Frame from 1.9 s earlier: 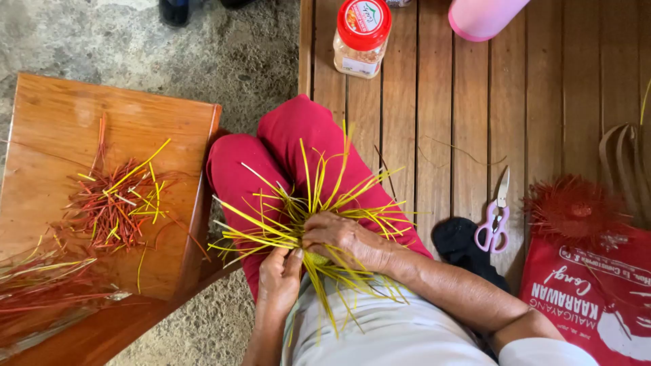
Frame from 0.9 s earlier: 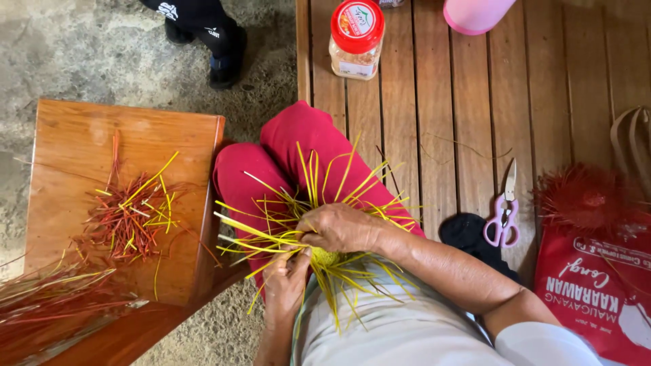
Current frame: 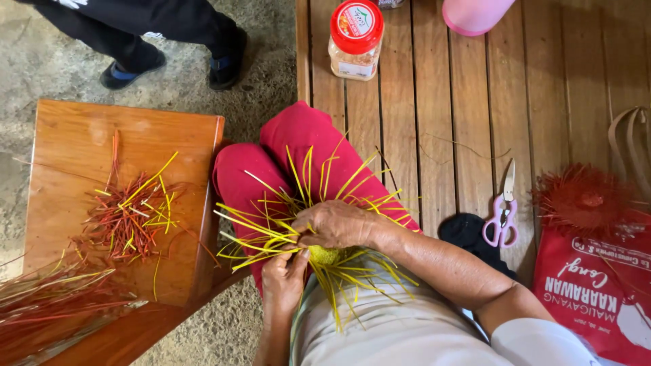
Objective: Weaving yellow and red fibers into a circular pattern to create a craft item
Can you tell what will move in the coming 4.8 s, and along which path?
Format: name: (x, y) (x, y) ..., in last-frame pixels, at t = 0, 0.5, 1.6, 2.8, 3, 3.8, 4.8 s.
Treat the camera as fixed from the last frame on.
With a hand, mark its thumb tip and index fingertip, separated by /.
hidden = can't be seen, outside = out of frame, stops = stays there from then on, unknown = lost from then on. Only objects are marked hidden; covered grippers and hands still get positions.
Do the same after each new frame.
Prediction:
right hand: (300, 244)/(294, 244) (296, 244)/(299, 241) (306, 247)/(311, 246) (301, 247)/(304, 241) (298, 244)/(305, 242) (320, 243)/(313, 238) (308, 231)/(311, 231)

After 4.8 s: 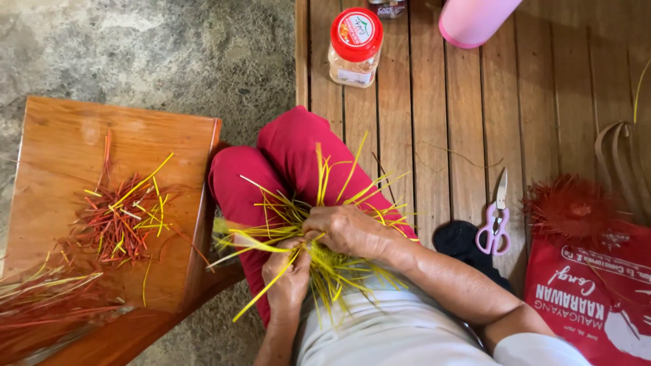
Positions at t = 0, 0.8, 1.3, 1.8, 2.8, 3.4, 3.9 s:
left hand: (301, 247)/(303, 241) (303, 249)/(303, 245) (305, 254)/(309, 251) (308, 245)/(306, 240) (310, 243)/(304, 237) stops
right hand: (303, 237)/(306, 237) (309, 245)/(302, 238) (319, 258)/(316, 255) (319, 249)/(316, 244) (313, 230)/(321, 235) (314, 237)/(314, 235) (328, 271)/(316, 262)

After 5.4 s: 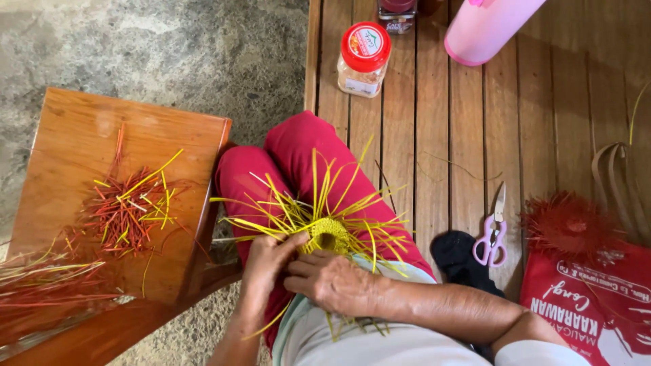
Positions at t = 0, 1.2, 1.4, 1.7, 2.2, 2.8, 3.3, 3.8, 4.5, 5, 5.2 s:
yellow woven fiber craft piece: (327, 237) (313, 244) (313, 243) (316, 252) (313, 249) (313, 253) (313, 250) (314, 247) (314, 250) (316, 244) (316, 244)
left hand: (306, 236)/(303, 238) (288, 255)/(292, 249) (289, 256)/(288, 252) (291, 256)/(292, 252) (296, 257)/(291, 246) (290, 262)/(290, 253) (294, 261)/(293, 255) (296, 258)/(298, 254) (295, 259)/(296, 253) (300, 253)/(296, 249) (300, 254)/(298, 250)
right hand: (296, 291)/(293, 288) (309, 264)/(298, 242) (305, 257)/(286, 248) (305, 253)/(289, 246) (292, 255)/(288, 252) (294, 254)/(293, 252) (297, 257)/(295, 255) (306, 256)/(301, 253) (299, 250)/(291, 242) (315, 261)/(299, 252) (308, 253)/(300, 247)

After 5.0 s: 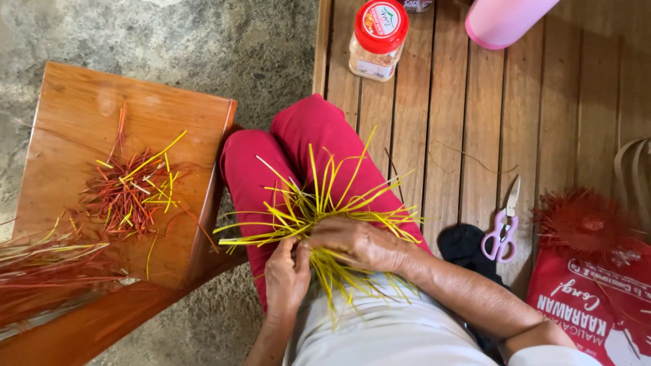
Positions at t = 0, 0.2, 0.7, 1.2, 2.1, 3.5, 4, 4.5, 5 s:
right hand: (321, 254)/(305, 244) (314, 245)/(306, 239) (310, 247)/(302, 238) (310, 240)/(303, 233) (317, 249)/(311, 241) (314, 246)/(312, 239) (313, 255)/(310, 252) (320, 246)/(312, 237) (313, 236)/(317, 234)

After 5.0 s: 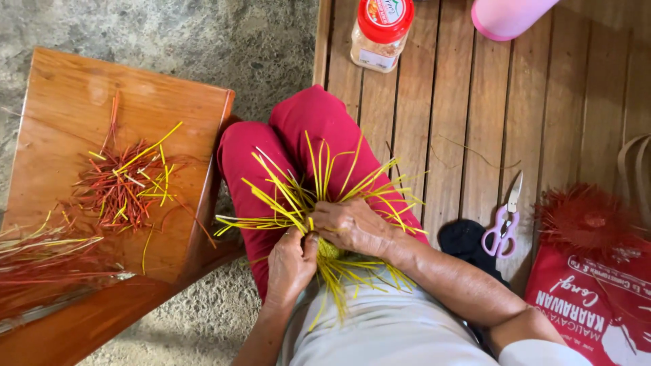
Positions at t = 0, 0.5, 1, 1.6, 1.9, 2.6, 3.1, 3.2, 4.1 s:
left hand: (313, 237)/(306, 235) (311, 237)/(308, 232) (311, 231)/(310, 230) (317, 230)/(314, 228) (317, 233)/(310, 234) (307, 231)/(301, 252) (310, 231)/(304, 227) (309, 236)/(300, 229) (134, 255)/(133, 248)
right hand: (313, 230)/(317, 228) (313, 228)/(309, 224) (328, 251)/(327, 252) (324, 241)/(313, 238) (314, 229)/(307, 229) (306, 294)/(304, 282) (392, 289)/(417, 283) (433, 254)/(442, 263) (448, 220)/(449, 214)

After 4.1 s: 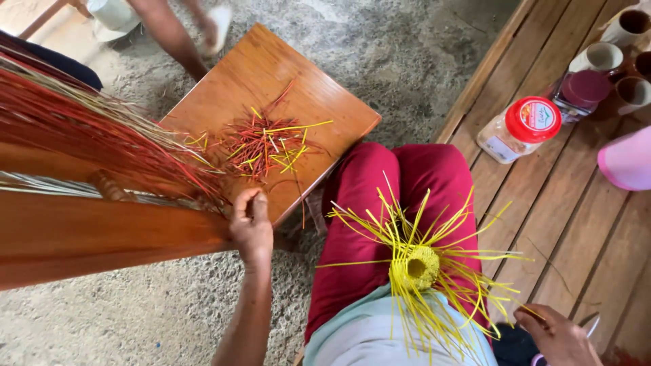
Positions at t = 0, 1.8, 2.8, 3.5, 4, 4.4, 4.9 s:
bundle of long red fibers: (97, 127) outside (59, 108) (48, 117) (37, 125) (118, 187) (221, 196)
long yellow fiber strand: hidden outside (199, 121) (215, 142) (217, 149) (285, 201) (490, 209)
left hand: (259, 197)/(259, 192) (136, 123)/(39, 157) (209, 152)/(198, 120) (204, 174)/(205, 134) (225, 172)/(219, 149) (286, 253)/(280, 226) (329, 157)/(330, 156)
right hand: (520, 316)/(519, 312) (518, 298)/(513, 292) (256, 172)/(252, 147) (274, 160)/(267, 131) (270, 177)/(264, 169) (352, 225)/(362, 226) outside

